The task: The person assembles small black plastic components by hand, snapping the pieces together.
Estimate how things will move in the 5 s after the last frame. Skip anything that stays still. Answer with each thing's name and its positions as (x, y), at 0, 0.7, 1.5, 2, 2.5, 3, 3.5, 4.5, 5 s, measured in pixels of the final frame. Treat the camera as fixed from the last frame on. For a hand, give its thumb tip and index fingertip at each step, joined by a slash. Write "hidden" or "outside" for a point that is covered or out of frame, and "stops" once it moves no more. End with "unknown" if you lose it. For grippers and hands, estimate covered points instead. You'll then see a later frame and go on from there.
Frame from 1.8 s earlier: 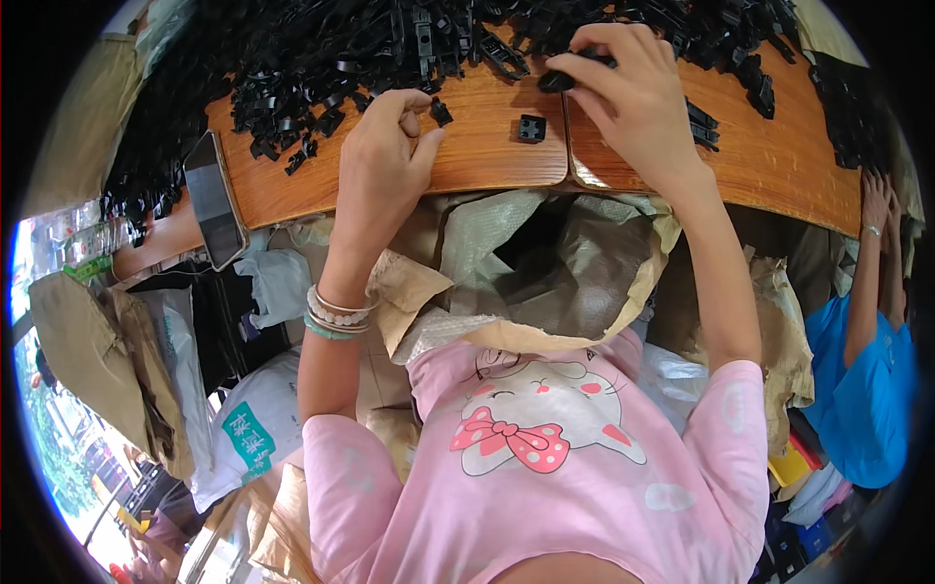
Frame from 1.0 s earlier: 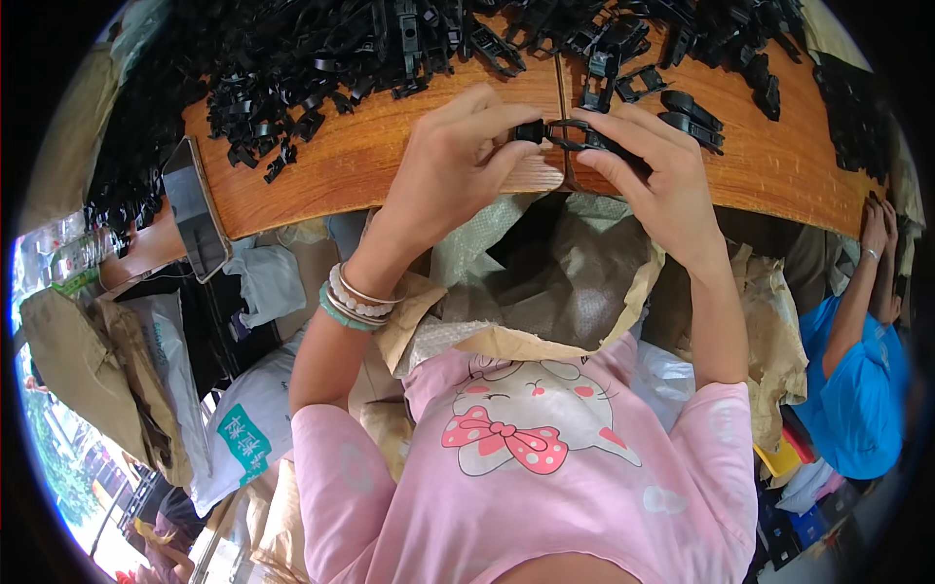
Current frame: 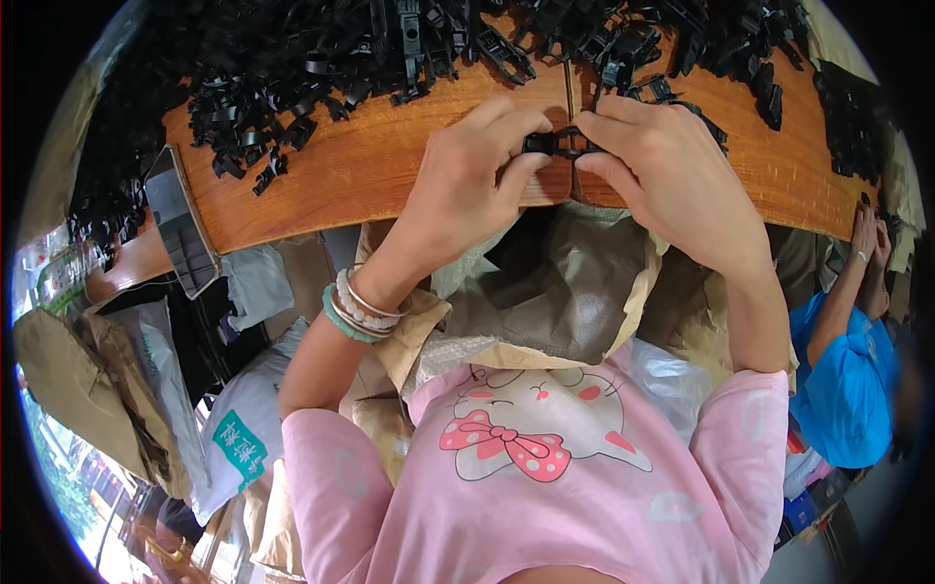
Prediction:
small black plastic clip: (539, 143) (583, 204) hidden hidden hidden hidden hidden hidden hidden
black plastic buckle lever: (576, 143) (595, 214) (571, 230) (567, 197) (565, 211) (564, 236) hidden hidden hidden
black plastic buckle base: (615, 73) (615, 73) (615, 73) (607, 94) (652, 213) (634, 260) hidden hidden hidden
black buckle lever with clip: (703, 147) (703, 147) (703, 147) (703, 147) (703, 147) (703, 147) (708, 148) (627, 179) (634, 204)
black plastic buckle base: (653, 89) (653, 89) (653, 89) (653, 89) (653, 89) (653, 89) (653, 89) (674, 185) (688, 230)
left hand: (535, 160)/(541, 128) (580, 211)/(578, 234) (573, 242)/(557, 267) (533, 197)/(535, 230) (524, 178)/(552, 224) (625, 256)/(605, 251) (678, 147)/(683, 126) (604, 146)/(606, 138) (677, 223)/(665, 227)
right hand: (591, 158)/(585, 125) (590, 235)/(583, 185) (583, 263)/(582, 216) (629, 99)/(617, 89) (616, 246)/(639, 181) (590, 267)/(612, 230) (732, 182)/(730, 171) (658, 200)/(677, 157) (640, 231)/(666, 190)

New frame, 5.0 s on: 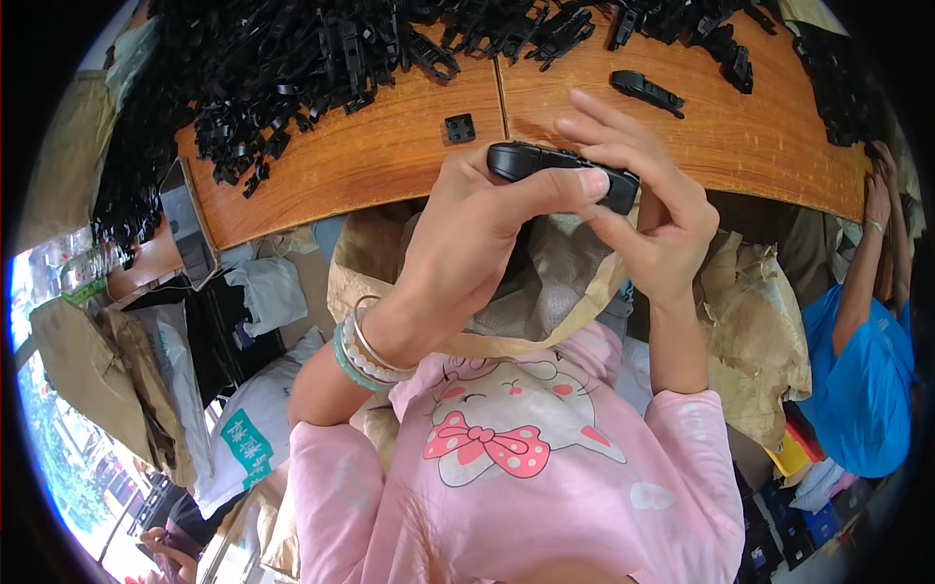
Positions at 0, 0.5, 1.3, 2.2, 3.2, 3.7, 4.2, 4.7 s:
black buckle lever with clip: (647, 92) (654, 95) (499, 127) hidden hidden hidden hidden hidden
black plastic buckle base: (622, 26) (622, 26) (546, 126) hidden hidden hidden hidden hidden
black plastic buckle lever: hidden hidden (558, 47) (558, 47) (546, 118) (506, 124) (509, 119) (503, 182)
small black plastic clip: hidden hidden hidden hidden (471, 129) (476, 133) (470, 126) (489, 178)
left hand: (592, 179)/(591, 190) (634, 106)/(628, 81) (486, 116)/(491, 100) (370, 105)/(346, 106) (479, 144)/(476, 115) (480, 150)/(481, 114) (478, 146)/(479, 111) (462, 176)/(499, 211)
right hand: (574, 201)/(586, 151) (703, 175)/(688, 171) (560, 145)/(544, 103) (553, 135)/(543, 109) (552, 134)/(541, 99) (538, 153)/(514, 109) (526, 139)/(514, 106) (523, 197)/(491, 153)

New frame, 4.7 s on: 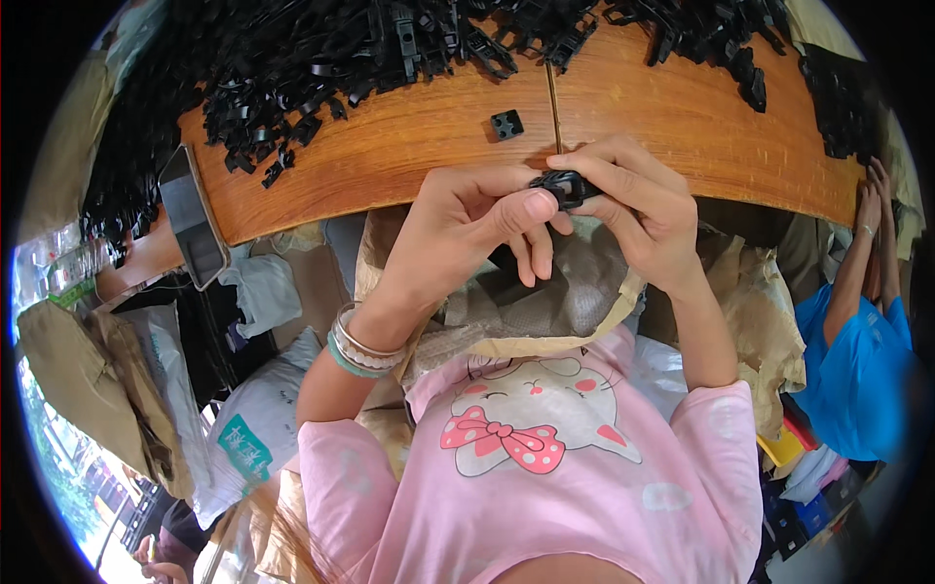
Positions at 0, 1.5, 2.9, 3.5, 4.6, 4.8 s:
black plastic buckle lever: (570, 188) (608, 89) (672, 108) stops
black plastic buckle lever: hidden hidden (610, 139) (602, 138) (597, 158) (597, 155)
small black plastic clip: hidden hidden (439, 164) (501, 124) (543, 151) (543, 151)
left hand: (538, 180)/(558, 215) (397, 73)/(357, 49) (413, 172)/(389, 158) (487, 111)/(479, 105) (539, 167)/(543, 139) (541, 168)/(546, 142)
right hand: (576, 203)/(555, 159) (590, 108)/(611, 100) (596, 146)/(607, 119) (591, 141)/(606, 117) (598, 170)/(595, 137) (601, 173)/(593, 138)

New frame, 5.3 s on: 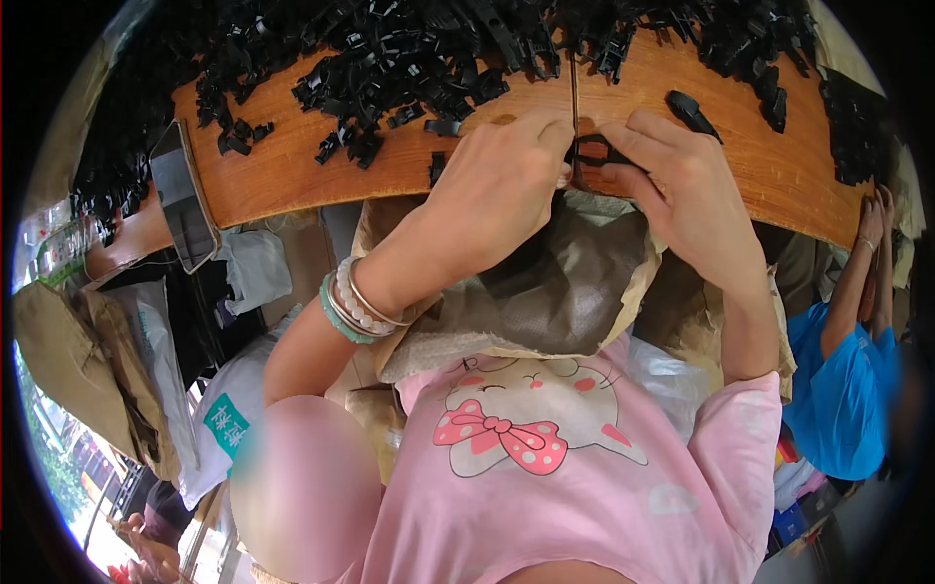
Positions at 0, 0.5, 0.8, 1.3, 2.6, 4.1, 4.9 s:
black plastic buckle lever: (599, 150) (626, 195) (621, 213) (684, 136) (701, 139) stops
small black plastic clip: (570, 152) (604, 188) (591, 202) hidden hidden hidden hidden
black plastic buckle lever: hidden hidden hidden hidden (736, 80) (615, 155) (622, 180)
small black plastic clip: (437, 166) (437, 166) (437, 166) (437, 166) (437, 166) (561, 144) (593, 177)
left hand: (560, 168)/(569, 139) (599, 194)/(592, 203) (619, 228)/(608, 237) (417, 167)/(418, 155) (414, 167)/(410, 158) (550, 161)/(562, 128) (563, 174)/(555, 146)
right hand: (617, 173)/(610, 146) (621, 210)/(608, 165) (620, 229)/(616, 179) (677, 141)/(681, 109) (734, 93)/(737, 63) (608, 175)/(606, 124) (619, 202)/(608, 154)

